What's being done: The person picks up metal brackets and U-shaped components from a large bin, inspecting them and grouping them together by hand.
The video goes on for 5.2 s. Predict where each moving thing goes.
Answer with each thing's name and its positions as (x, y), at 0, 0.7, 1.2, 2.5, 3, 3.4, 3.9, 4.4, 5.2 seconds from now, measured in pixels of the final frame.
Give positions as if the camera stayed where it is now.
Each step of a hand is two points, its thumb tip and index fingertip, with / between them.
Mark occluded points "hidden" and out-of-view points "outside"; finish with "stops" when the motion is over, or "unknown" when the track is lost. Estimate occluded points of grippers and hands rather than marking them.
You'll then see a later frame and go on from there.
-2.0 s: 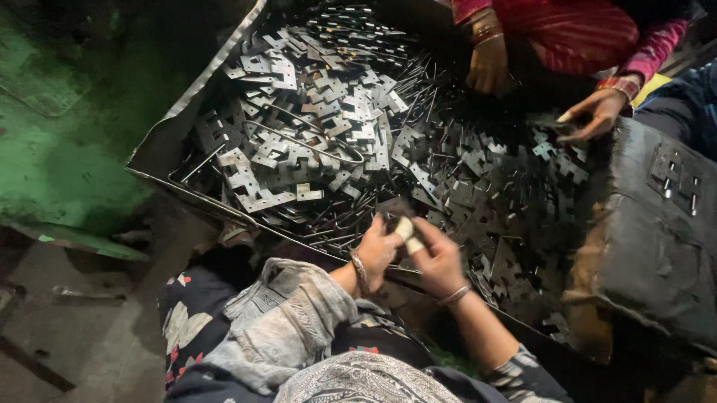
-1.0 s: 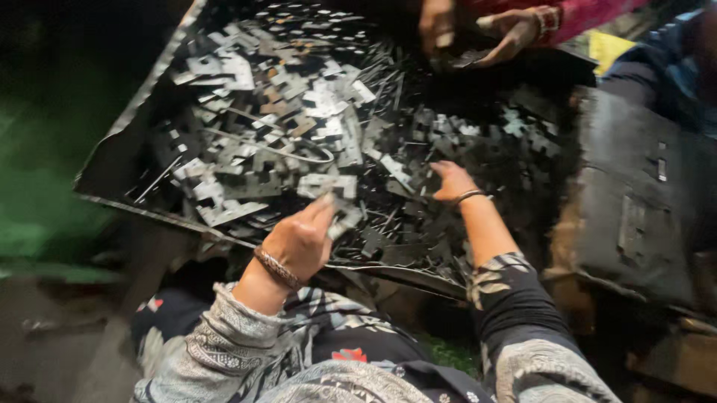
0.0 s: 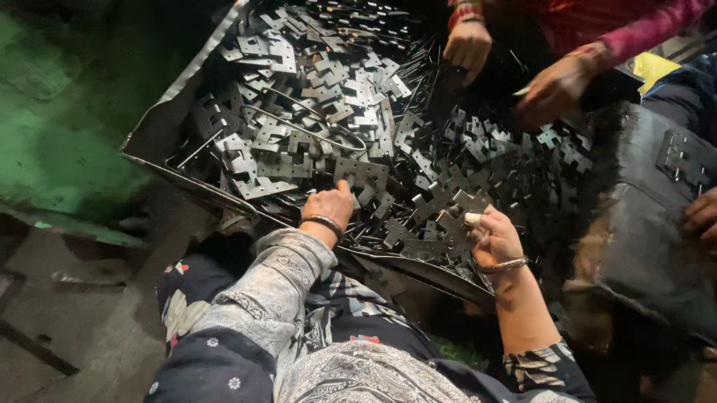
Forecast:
notched steel hinge leaf: (318, 188) (362, 223) (602, 213) hidden hidden hidden hidden hidden hidden
notched steel hinge leaf: (462, 215) (402, 211) (605, 200) hidden hidden hidden hidden hidden hidden
notched steel hinge leaf: hidden hidden hidden hidden (231, 183) (225, 204) (351, 234) (525, 202) (690, 255)
dark notched hinge leaf: hidden hidden hidden hidden hidden (366, 167) (384, 207) (527, 188) (690, 257)
left hand: (340, 201)/(337, 193) (356, 208)/(371, 196) (387, 201)/(383, 163) (334, 197)/(340, 191) (247, 193)/(250, 158) (305, 203)/(293, 167) (364, 224)/(373, 208) (379, 215)/(383, 190) (337, 163)/(345, 161)
right hand: (477, 217)/(469, 207) (414, 230)/(414, 201) (598, 229)/(615, 207) (451, 193)/(446, 175) (351, 201)/(330, 188) (374, 180)/(366, 165) (389, 214)/(392, 185) (531, 218)/(539, 197) (453, 197)/(467, 170)

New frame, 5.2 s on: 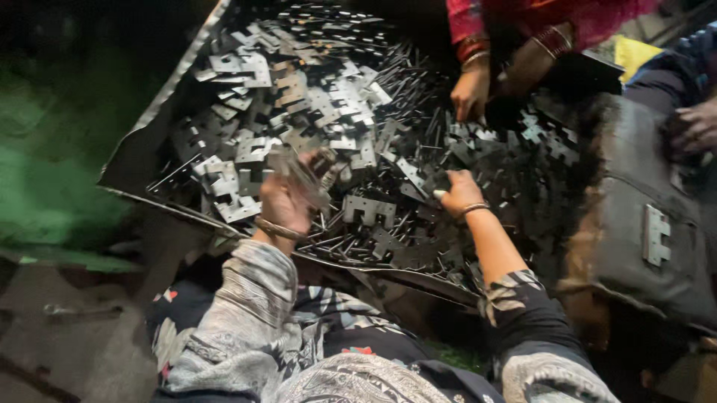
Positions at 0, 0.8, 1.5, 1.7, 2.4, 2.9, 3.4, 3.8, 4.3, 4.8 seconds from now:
notched steel hinge leaf: (298, 176) (305, 200) (423, 212) (560, 215) (636, 230) hidden hidden hidden hidden hidden
dark notched hinge leaf: hidden (492, 198) (429, 199) (565, 203) (652, 231) hidden hidden hidden hidden hidden
notched steel hinge leaf: hidden hidden hidden hidden (316, 178) (325, 200) (332, 218) (390, 228) (407, 218) (490, 207)
dark notched hinge leaf: hidden hidden hidden hidden hidden (430, 205) (418, 210) (395, 232) (412, 219) (494, 200)
left hand: (312, 175)/(320, 171) (316, 202)/(310, 199) (390, 227)/(392, 202) (351, 214)/(339, 196) (289, 172)/(307, 167) (343, 222)/(341, 217) (321, 200)/(326, 190) (380, 199)/(388, 205) (252, 229)/(233, 213) (309, 212)/(289, 197)
right hand: (437, 194)/(448, 167) (491, 211)/(498, 186) (444, 226)/(434, 206) (576, 208)/(586, 192) (413, 209)/(412, 173) (458, 209)/(449, 189) (420, 221)/(419, 195) (401, 242)/(393, 214) (427, 236)/(414, 205) (507, 222)/(510, 199)

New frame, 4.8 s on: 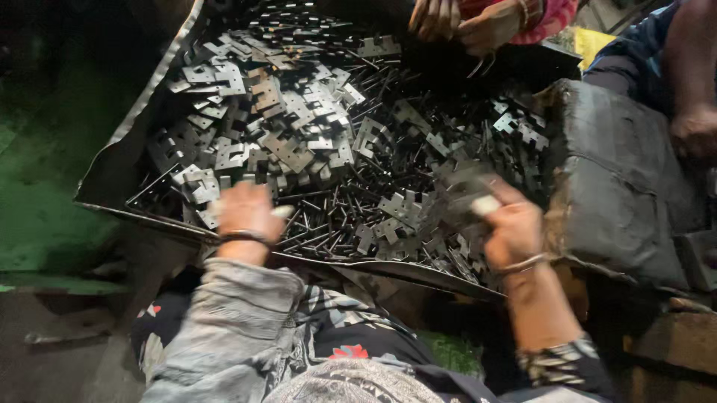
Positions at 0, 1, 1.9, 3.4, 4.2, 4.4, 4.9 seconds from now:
notched steel hinge leaf: (465, 195) (609, 203) hidden hidden hidden hidden hidden
dark notched hinge leaf: (468, 188) (617, 203) hidden hidden hidden hidden hidden
notched steel hinge leaf: hidden (289, 215) (291, 261) (389, 229) (614, 206) stops
notched steel hinge leaf: hidden (432, 192) (357, 199) (399, 209) (627, 205) stops
notched steel hinge leaf: hidden hidden hidden hidden hidden (260, 162) (361, 220)
left hand: (285, 215)/(263, 200) (282, 222)/(283, 201) (289, 232)/(292, 214) (372, 245)/(353, 216) (324, 191)/(332, 187) (248, 157)/(261, 143) (354, 223)/(352, 217)
right hand: (482, 208)/(484, 185) (428, 193)/(429, 184) (365, 203)/(358, 186) (420, 211)/(409, 198) (409, 236)/(381, 217) (409, 238)/(391, 220) (439, 215)/(445, 203)

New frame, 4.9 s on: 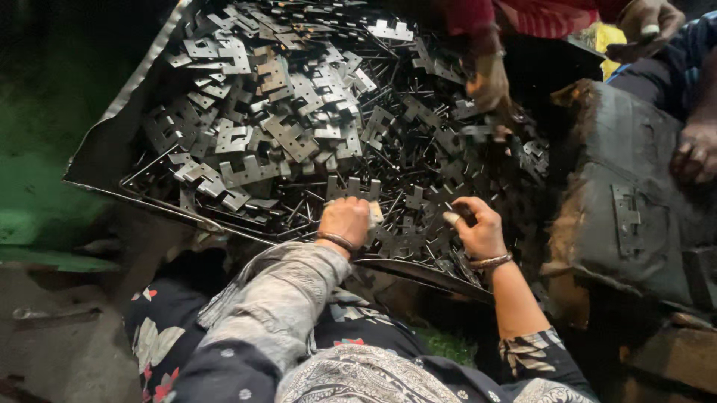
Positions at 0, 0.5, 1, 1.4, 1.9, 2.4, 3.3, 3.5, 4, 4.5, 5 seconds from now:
notched steel hinge leaf: (371, 214) (353, 209) (286, 205) (294, 210) (345, 222) (357, 227) (405, 223) (393, 220) (386, 213) (550, 186) (642, 229)
dark notched hinge leaf: hidden hidden hidden hidden hidden (415, 196) (455, 208) (455, 206) (416, 205) (556, 168) (655, 230)
left hand: (363, 216)/(361, 210) (356, 199)/(361, 185) (285, 181)/(297, 175) (293, 190)/(304, 177) (336, 204)/(353, 200) (347, 199)/(366, 204) (402, 229)/(402, 225) (394, 224)/(392, 221) (377, 193)/(393, 188) (342, 207)/(344, 178) (326, 194)/(335, 177)
right hand: (448, 215)/(455, 204) (428, 210)/(425, 186) (351, 227)/(354, 190) (383, 210)/(378, 185) (368, 242)/(357, 218) (412, 211)/(415, 186) (463, 214)/(469, 194) (463, 214)/(467, 194) (428, 220)/(434, 190) (562, 200)/(569, 183) (504, 198)/(515, 183)

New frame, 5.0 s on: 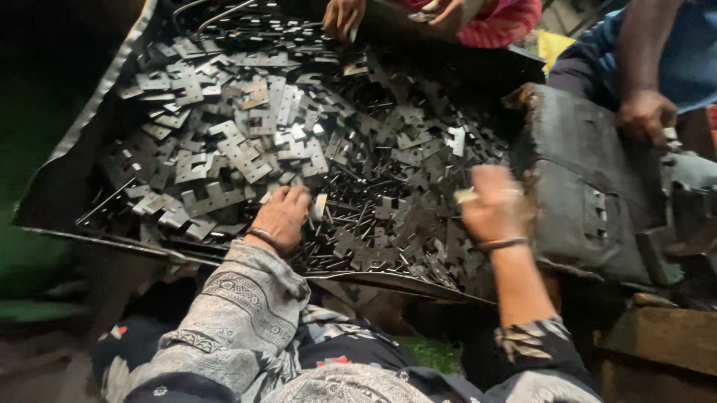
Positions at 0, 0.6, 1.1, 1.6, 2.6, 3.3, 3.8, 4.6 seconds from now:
notched steel hinge leaf: (318, 207) (326, 221) (302, 190) (362, 209) (532, 206) (604, 207) (604, 207) hidden
dark notched hinge leaf: hidden hidden (422, 177) (363, 203) (544, 196) (614, 208) (614, 208) hidden
notched steel hinge leaf: hidden hidden hidden hidden hidden hidden (270, 189) (326, 247)
dark notched hinge leaf: hidden hidden hidden hidden hidden hidden (433, 205) (418, 226)
left hand: (297, 214)/(304, 196) (314, 217)/(323, 208) (320, 183)/(323, 179) (347, 225)/(331, 198) (245, 201)/(227, 177) (329, 200)/(333, 187) (271, 176)/(282, 166) (317, 251)/(315, 247)
right hand: (468, 198)/(477, 183) (386, 218)/(383, 194) (427, 183)/(422, 164) (378, 214)/(368, 189) (552, 210)/(560, 188) (431, 226)/(427, 199) (444, 220)/(447, 212) (434, 228)/(435, 223)

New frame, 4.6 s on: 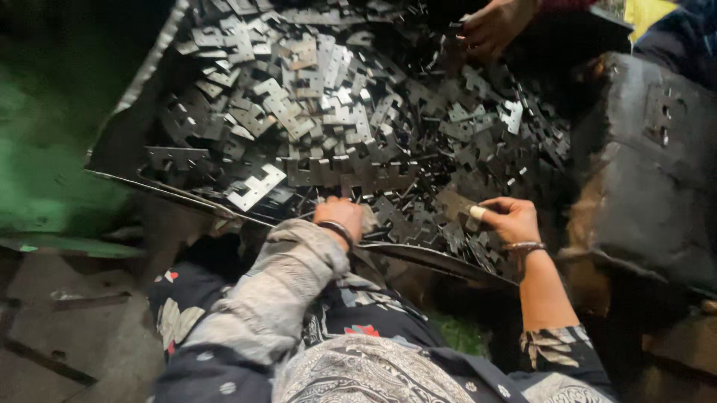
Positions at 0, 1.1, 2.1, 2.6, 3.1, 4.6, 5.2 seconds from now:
notched steel hinge leaf: (361, 217) (346, 206) (507, 191) (595, 200) (700, 211) (700, 211) hidden
dark notched hinge leaf: (457, 207) (436, 188) (512, 183) (607, 197) outside outside hidden
notched steel hinge leaf: hidden hidden hidden hidden (325, 159) (335, 184) (380, 218)
dark notched hinge leaf: hidden hidden hidden hidden hidden (465, 198) (386, 219)
left hand: (351, 220)/(350, 216) (356, 189)/(372, 182) (322, 175)/(291, 168) (333, 152)/(324, 149) (335, 163)/(330, 151) (333, 173)/(346, 170) (373, 209)/(395, 203)
right hand: (475, 211)/(476, 206) (443, 208)/(440, 179) (503, 206)/(502, 177) (650, 196)/(680, 166) (464, 221)/(459, 196) (477, 189)/(470, 177) (415, 255)/(390, 238)

